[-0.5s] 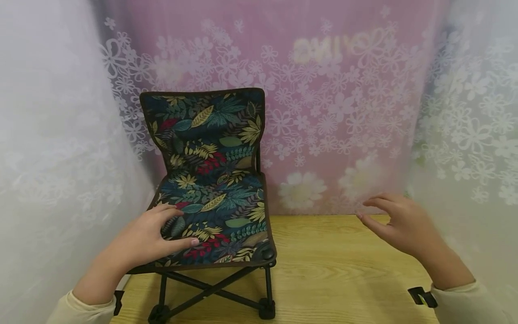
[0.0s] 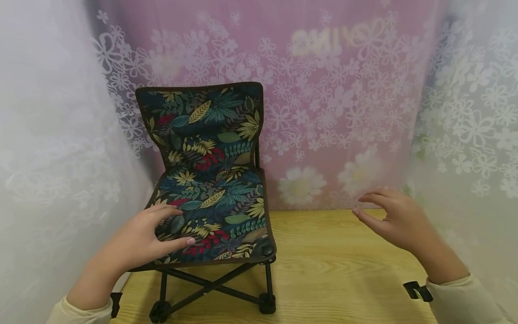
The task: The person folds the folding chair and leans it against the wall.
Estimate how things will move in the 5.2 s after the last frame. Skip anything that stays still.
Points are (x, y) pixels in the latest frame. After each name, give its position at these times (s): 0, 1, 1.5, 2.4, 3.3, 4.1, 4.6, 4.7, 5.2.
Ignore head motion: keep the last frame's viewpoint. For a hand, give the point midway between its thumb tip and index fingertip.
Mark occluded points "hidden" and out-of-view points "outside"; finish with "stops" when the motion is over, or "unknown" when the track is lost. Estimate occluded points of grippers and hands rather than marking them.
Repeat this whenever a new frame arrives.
left hand: (195, 225) (196, 229) (196, 233) (194, 237) (192, 239) (185, 238) (180, 240) stops
right hand: (360, 208) (350, 208) (348, 210) (342, 215) (338, 218) (335, 218) (333, 218) stops

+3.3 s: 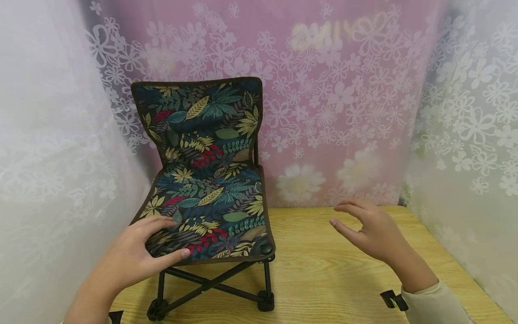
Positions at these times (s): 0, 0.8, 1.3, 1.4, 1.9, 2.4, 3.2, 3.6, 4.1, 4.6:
left hand: (189, 237) (183, 237) (178, 239) (177, 240) (175, 242) (175, 243) (175, 245) (174, 245) (171, 247) (169, 247)
right hand: (337, 216) (335, 216) (332, 216) (332, 216) (329, 216) (327, 217) (323, 218) (320, 218) (315, 219) (312, 221)

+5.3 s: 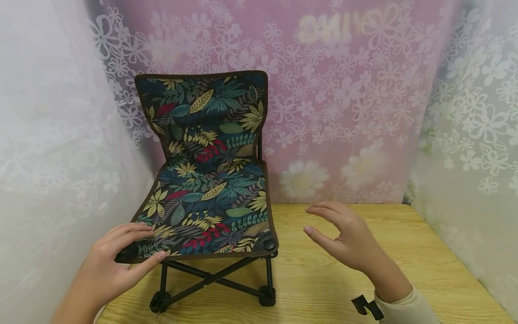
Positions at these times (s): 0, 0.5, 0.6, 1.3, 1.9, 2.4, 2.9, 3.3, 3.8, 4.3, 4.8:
left hand: (167, 246) (163, 246) (162, 247) (159, 248) (157, 249) (155, 249) (158, 251) (162, 250) (163, 250) (162, 247) (160, 246)
right hand: (310, 221) (302, 224) (300, 225) (288, 228) (275, 233) (268, 237) (257, 244) (251, 248) (247, 249) stops

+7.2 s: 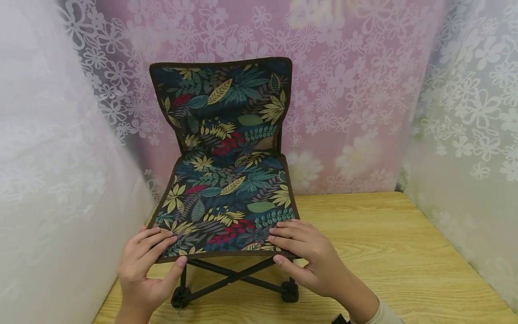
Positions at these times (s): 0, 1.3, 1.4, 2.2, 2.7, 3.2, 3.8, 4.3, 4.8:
leaf-patterned folding chair: (229, 171) (224, 172) (224, 172) (221, 172) (220, 172) (219, 172) stops

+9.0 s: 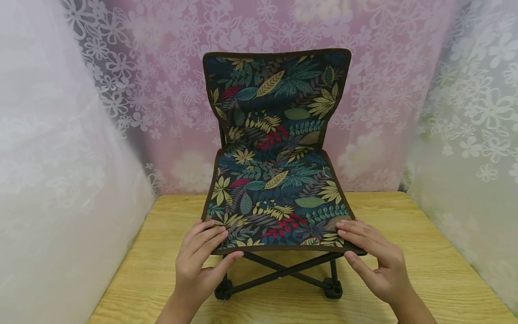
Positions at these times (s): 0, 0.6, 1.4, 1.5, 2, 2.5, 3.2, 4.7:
left hand: (240, 244) (233, 244) (230, 246) (229, 245) (229, 245) (229, 245) (230, 241) (234, 239)

